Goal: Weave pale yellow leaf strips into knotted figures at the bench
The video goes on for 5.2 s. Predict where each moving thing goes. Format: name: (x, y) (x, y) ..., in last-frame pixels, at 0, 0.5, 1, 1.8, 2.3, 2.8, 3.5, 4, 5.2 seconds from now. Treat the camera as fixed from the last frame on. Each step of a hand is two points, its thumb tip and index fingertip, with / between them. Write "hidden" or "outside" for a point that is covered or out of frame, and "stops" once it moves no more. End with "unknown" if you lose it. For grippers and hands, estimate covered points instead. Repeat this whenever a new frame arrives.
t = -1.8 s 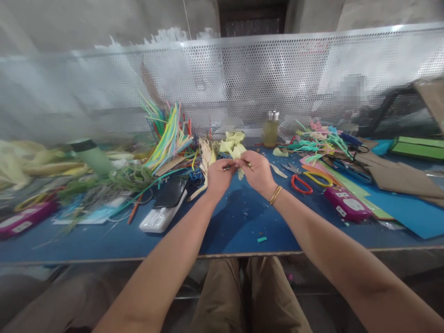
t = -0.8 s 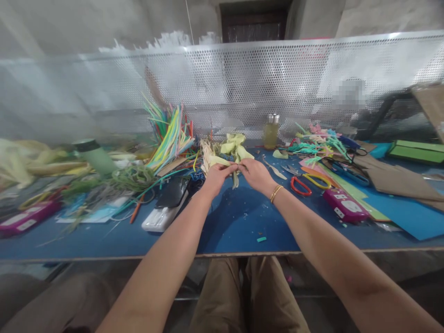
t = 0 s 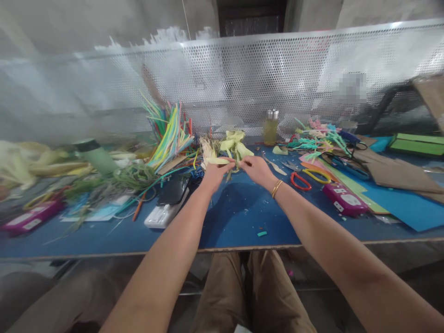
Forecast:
knotted pale yellow leaf strips: (234, 164) (234, 165) (235, 165) (235, 165) (237, 164) (237, 161) (244, 162) stops
left hand: (237, 165)/(233, 162) (240, 168)/(238, 169) (239, 164)/(235, 170) (232, 160)/(236, 163) (240, 167)/(237, 165) (242, 167)/(239, 167) (244, 169)/(242, 167) (243, 172)/(245, 173) (241, 167)/(240, 174)
right hand: (239, 163)/(241, 170) (237, 165)/(239, 168) (238, 160)/(240, 166) (239, 167)/(234, 163) (240, 162)/(239, 164) (238, 163)/(240, 163) (240, 158)/(245, 160) stops

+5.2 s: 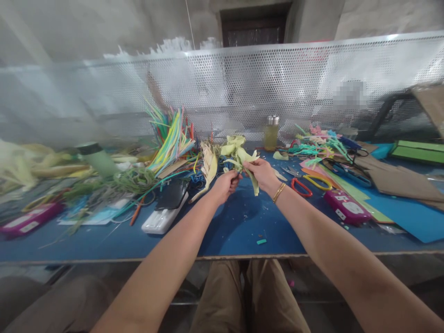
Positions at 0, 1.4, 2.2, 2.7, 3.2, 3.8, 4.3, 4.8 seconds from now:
left hand: (241, 173)/(240, 179) (237, 166)/(235, 170) (238, 168)/(235, 165) (241, 170)/(237, 172) (243, 171)/(239, 174) (246, 175)/(239, 179) (248, 170)/(243, 171) (251, 175)/(246, 177)

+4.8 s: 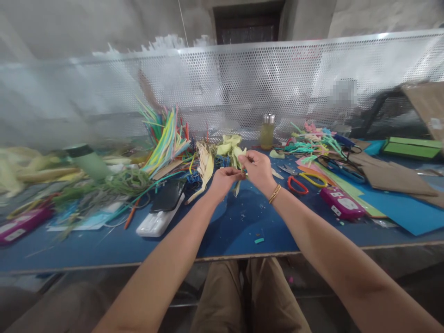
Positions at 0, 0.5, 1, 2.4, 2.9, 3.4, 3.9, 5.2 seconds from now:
knotted pale yellow leaf strips: (238, 168) (232, 163) (230, 171) (232, 167) (230, 167) (233, 164) (238, 167) (231, 165)
left hand: (247, 174)/(243, 177) (232, 165)/(232, 168) (235, 170)/(231, 168) (233, 168)/(231, 173) (236, 167)/(229, 170) (236, 169)/(232, 171) (242, 174)/(238, 173) (231, 165)/(229, 162)
right hand: (240, 157)/(246, 167) (244, 163)/(236, 158) (235, 170)/(232, 171) (232, 169)/(232, 164) (233, 168)/(234, 169) (232, 167)/(239, 166) (234, 163)/(242, 165) (234, 172)/(233, 171)

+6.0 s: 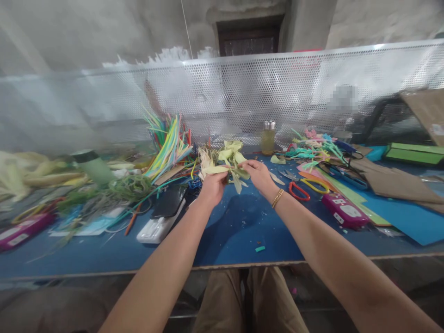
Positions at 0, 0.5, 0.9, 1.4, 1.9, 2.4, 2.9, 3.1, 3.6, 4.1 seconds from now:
left hand: (231, 174)/(230, 168) (238, 172)/(234, 175) (241, 176)/(233, 181) (228, 167)/(227, 170) (233, 175)/(227, 166) (229, 170)/(223, 164) (227, 169)/(218, 167) (227, 168)/(221, 166) (232, 172)/(231, 168) (234, 173)/(232, 169)
right hand: (243, 167)/(239, 169) (237, 167)/(240, 171) (237, 167)/(242, 172) (237, 181)/(235, 170) (236, 172)/(235, 175) (234, 174)/(232, 175) (234, 174)/(231, 172) (233, 174)/(232, 176) (235, 170)/(236, 173) (236, 173)/(238, 174)

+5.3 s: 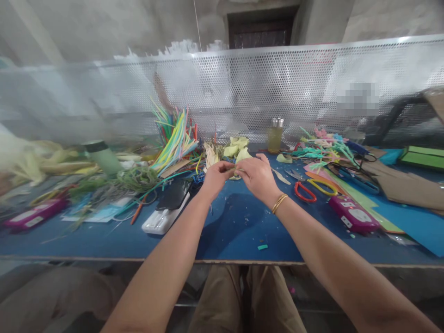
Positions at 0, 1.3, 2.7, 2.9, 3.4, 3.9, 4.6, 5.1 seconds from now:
left hand: (240, 171)/(235, 168) (237, 168)/(233, 164) (237, 178)/(235, 176) (238, 180)/(233, 173) (243, 178)/(237, 163) (239, 166)/(228, 154) (242, 170)/(241, 170) (243, 171)/(241, 168)

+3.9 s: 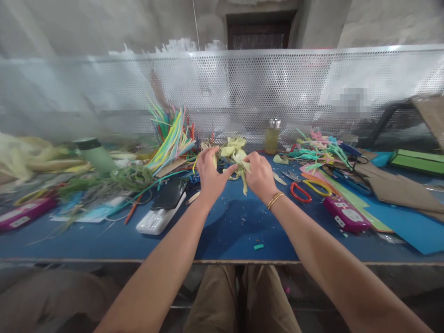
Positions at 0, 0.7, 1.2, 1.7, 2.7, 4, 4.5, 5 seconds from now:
knotted pale yellow leaf strips: (241, 166) (239, 170) (240, 167) (238, 167) (235, 172) (234, 183) stops
left hand: (236, 166)/(226, 155) (239, 171)/(239, 170) (240, 171)/(239, 168) (238, 172)/(235, 165) (235, 172)/(228, 165) (238, 185)/(232, 180) (235, 186)/(232, 181) (240, 185)/(234, 179)
right hand: (247, 166)/(244, 164) (242, 166)/(242, 167) (243, 164)/(247, 169) (241, 165)/(246, 163) (239, 169)/(237, 174) (238, 176)/(241, 181) (235, 183)/(229, 180) (236, 178)/(235, 179)

